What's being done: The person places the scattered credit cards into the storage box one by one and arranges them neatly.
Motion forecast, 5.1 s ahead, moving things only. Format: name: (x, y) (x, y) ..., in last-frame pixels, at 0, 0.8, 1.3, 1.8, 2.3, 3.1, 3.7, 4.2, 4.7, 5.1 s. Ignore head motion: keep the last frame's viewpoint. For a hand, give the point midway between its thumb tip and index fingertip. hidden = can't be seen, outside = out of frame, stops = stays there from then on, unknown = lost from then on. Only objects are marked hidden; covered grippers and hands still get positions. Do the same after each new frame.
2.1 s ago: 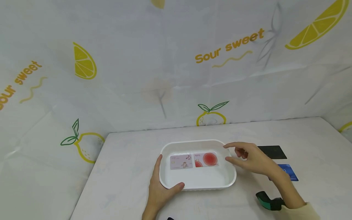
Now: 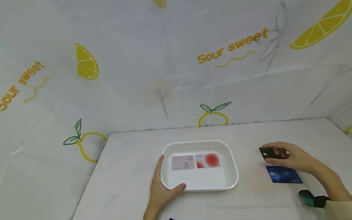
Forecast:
black VIP card: (273, 153) (273, 153) (273, 153) (275, 153) (276, 153) (275, 150) (269, 149) (267, 150) (264, 151) (259, 152)
right hand: (270, 155) (283, 154) (285, 154) (285, 154) (284, 154) (283, 153) (277, 153) (276, 154) (272, 154) (268, 154)

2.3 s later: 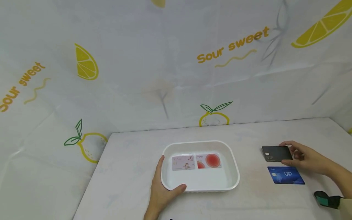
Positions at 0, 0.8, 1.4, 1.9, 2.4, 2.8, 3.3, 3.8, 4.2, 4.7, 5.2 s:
black VIP card: (277, 153) (277, 151) (270, 150) (269, 151) (265, 152) (260, 153) (253, 153) (245, 155) (236, 158) (228, 160) (221, 160)
right hand: (286, 155) (285, 154) (279, 153) (277, 154) (274, 155) (270, 154) (262, 155) (253, 158) (244, 161) (236, 163) (229, 163)

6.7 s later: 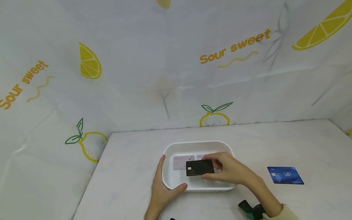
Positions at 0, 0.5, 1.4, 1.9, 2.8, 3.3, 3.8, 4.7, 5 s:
black VIP card: (200, 167) (191, 173) (185, 177) stops
right hand: (206, 172) (197, 179) (191, 180) (190, 180) (191, 179) (193, 176) (198, 174) (215, 170) (221, 169)

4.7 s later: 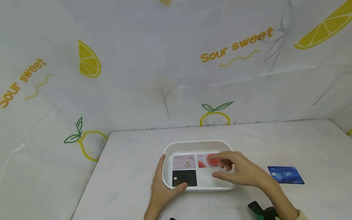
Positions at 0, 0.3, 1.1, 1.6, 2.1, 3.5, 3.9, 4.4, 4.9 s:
right hand: (215, 170) (221, 169) (233, 167) (240, 169) (250, 171) (275, 175) (285, 176) (294, 176) (294, 176)

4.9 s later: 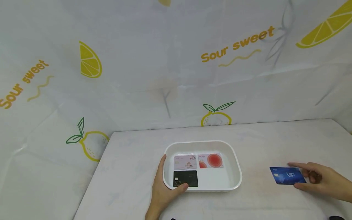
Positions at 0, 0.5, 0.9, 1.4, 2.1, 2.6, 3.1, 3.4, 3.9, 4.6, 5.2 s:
blue VIP card: (288, 176) (289, 176) (288, 176) (287, 175) (284, 171) (278, 170) (271, 168) (264, 167) (252, 167) (241, 166) (232, 167)
right hand: (297, 177) (298, 176) (296, 177) (295, 177) (291, 174) (287, 171) (278, 171) (273, 170) (262, 169) (250, 170) (240, 170)

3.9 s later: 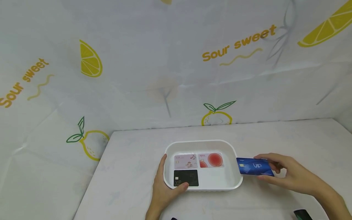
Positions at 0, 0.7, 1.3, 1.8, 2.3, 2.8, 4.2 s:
blue VIP card: (255, 167) (244, 167) (235, 167) (222, 167) (214, 170) (214, 173) (214, 174)
right hand: (263, 169) (250, 170) (241, 169) (229, 169) (219, 173) (219, 176) (220, 179)

